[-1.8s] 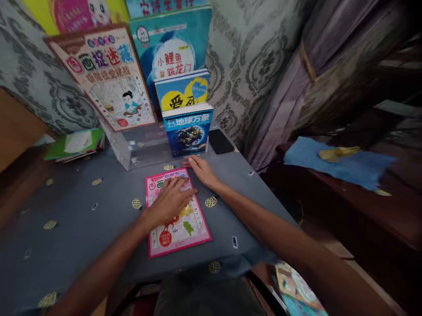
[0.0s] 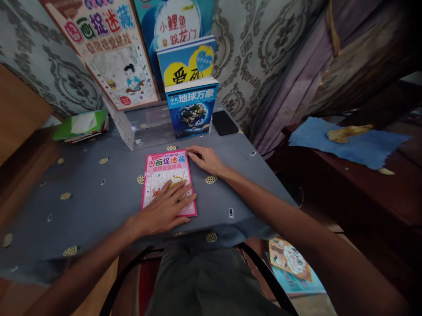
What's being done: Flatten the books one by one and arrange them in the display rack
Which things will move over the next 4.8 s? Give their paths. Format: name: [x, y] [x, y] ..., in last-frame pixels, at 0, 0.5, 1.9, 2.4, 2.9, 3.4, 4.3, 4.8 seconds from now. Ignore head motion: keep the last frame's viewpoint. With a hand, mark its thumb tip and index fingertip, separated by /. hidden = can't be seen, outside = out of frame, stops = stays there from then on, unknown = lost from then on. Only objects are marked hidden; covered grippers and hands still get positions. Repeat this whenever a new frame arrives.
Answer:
pink picture puzzle book: [169, 183] [167, 175] [163, 177] [163, 181] [166, 181] [163, 183] [154, 189] [155, 189]
left hand: [189, 221]/[197, 198] [193, 197]/[201, 188] [156, 216]/[157, 215] [161, 197]/[167, 192] [176, 161]/[182, 157] [174, 159]/[179, 155] [183, 163]/[181, 166] [184, 164]/[181, 167]
right hand: [187, 154]/[181, 152] [185, 156]/[180, 162] [196, 208]/[187, 190] [190, 219]/[182, 214] [184, 173]/[178, 172] [184, 149]/[178, 149] [189, 147]/[183, 147] [190, 144]/[183, 146]

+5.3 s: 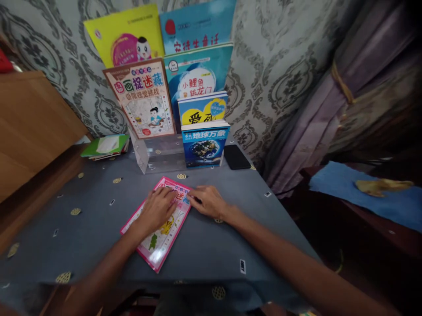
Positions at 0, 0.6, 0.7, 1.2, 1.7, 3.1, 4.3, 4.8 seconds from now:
pink picture puzzle book: [160, 220] [172, 203] [178, 202] [177, 200] [177, 199] [179, 204] [160, 176] [162, 176]
left hand: [176, 202]/[179, 194] [162, 202]/[163, 194] [164, 202]/[166, 193] [190, 237]/[192, 222] [188, 230]/[191, 223] [165, 183]/[167, 182] [152, 184]/[158, 176] [152, 185]/[158, 178]
right hand: [188, 196]/[189, 201] [192, 186]/[187, 180] [195, 184]/[190, 177] [190, 190]/[184, 189] [188, 196]/[181, 196] [183, 186]/[185, 175] [174, 188]/[177, 175] [172, 188]/[173, 177]

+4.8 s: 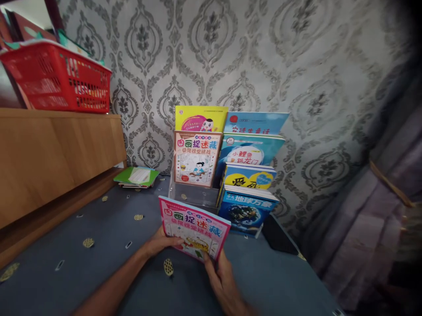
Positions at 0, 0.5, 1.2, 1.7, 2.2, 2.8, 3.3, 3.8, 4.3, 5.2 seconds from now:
pink picture puzzle book: [193, 232] [195, 230] [196, 226] [187, 229] [181, 210] [187, 147] [195, 149] [194, 157] stops
left hand: [183, 241]/[187, 231] [181, 240]/[185, 227] [174, 228]/[180, 218] [166, 225]/[171, 217] [162, 207]/[167, 198] [170, 150]/[171, 146] [179, 154]/[179, 149] [176, 160]/[178, 154] [174, 161]/[174, 160] [175, 149]/[176, 158]
right hand: [203, 253]/[203, 236] [205, 251]/[204, 235] [212, 243]/[207, 242] [206, 253]/[198, 255] [205, 233]/[201, 239] [217, 159]/[214, 161] [218, 156]/[214, 157] [220, 157]/[214, 151] [223, 159]/[219, 140] [220, 163]/[210, 150]

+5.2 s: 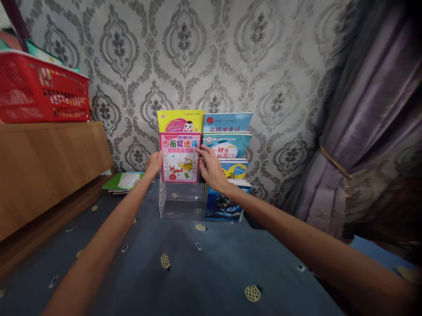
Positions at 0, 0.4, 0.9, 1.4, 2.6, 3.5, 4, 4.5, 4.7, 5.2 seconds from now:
green book with white text panel: [127, 181] [127, 181] [127, 181] [127, 181] [127, 181] [127, 181] [127, 181] [129, 180] [130, 181] [129, 193]
left hand: [161, 151]/[163, 160] [161, 152]/[162, 160] [162, 147]/[164, 151] [160, 148]/[159, 150] [162, 151]/[158, 151] [161, 159]/[158, 157] [137, 194]/[131, 188] [142, 188]/[137, 184] [141, 189]/[136, 186] [137, 211]/[135, 202]
right hand: [202, 161]/[192, 150] [199, 164]/[189, 153] [198, 162]/[189, 151] [193, 163]/[186, 151] [193, 168]/[186, 157] [194, 178]/[187, 167] [184, 246]/[176, 240] [184, 250]/[175, 245] [183, 250]/[174, 248] [181, 252]/[173, 249]

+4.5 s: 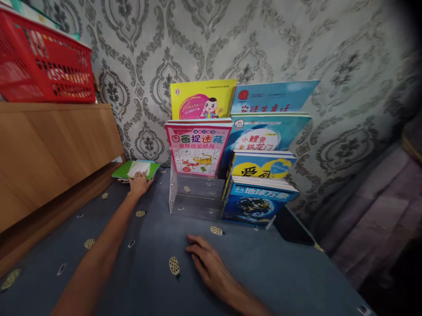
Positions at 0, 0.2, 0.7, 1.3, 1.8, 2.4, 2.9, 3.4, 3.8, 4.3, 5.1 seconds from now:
green book with white text panel: [137, 170] [138, 171] [137, 184] [137, 213] [136, 219] [134, 225] [138, 242] [162, 266] [203, 270] [220, 267] [229, 273]
left hand: [151, 179]/[146, 174] [149, 181]/[145, 177] [145, 203]/[143, 194] [146, 240]/[144, 226] [137, 204]/[134, 196] [134, 209]/[131, 201] [137, 221]/[135, 210] [146, 235]/[151, 225] [171, 249]/[177, 239] [194, 244]/[200, 233] [196, 242]/[201, 236]
right hand: [195, 257]/[185, 250] [194, 257]/[184, 252] [192, 259]/[182, 253] [191, 259]/[181, 252] [190, 259]/[180, 253] [189, 260]/[180, 253] [185, 265]/[177, 257] [183, 275]/[175, 265] [212, 263]/[202, 244] [200, 251]/[194, 240] [236, 251]/[232, 237]

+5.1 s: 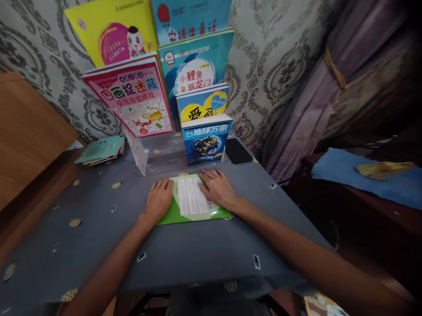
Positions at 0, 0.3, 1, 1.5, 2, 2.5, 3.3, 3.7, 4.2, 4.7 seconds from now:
green book with white text panel: [194, 197] [194, 198] [193, 198] [181, 210] [187, 219] [191, 219] [224, 214] stops
left hand: [169, 188]/[174, 183] [172, 188]/[177, 182] [178, 192]/[185, 182] [183, 195]/[194, 190] [187, 200]/[196, 198] [174, 192]/[174, 182] [200, 186]/[199, 177] [189, 191]/[192, 192] stops
right hand: [199, 183]/[197, 175] [199, 183]/[197, 175] [211, 172]/[210, 177] [200, 197]/[216, 202] [195, 189]/[200, 197] [193, 203]/[185, 191] [220, 186]/[213, 185] [202, 192]/[188, 181] [194, 191]/[184, 182] [222, 184]/[214, 175]

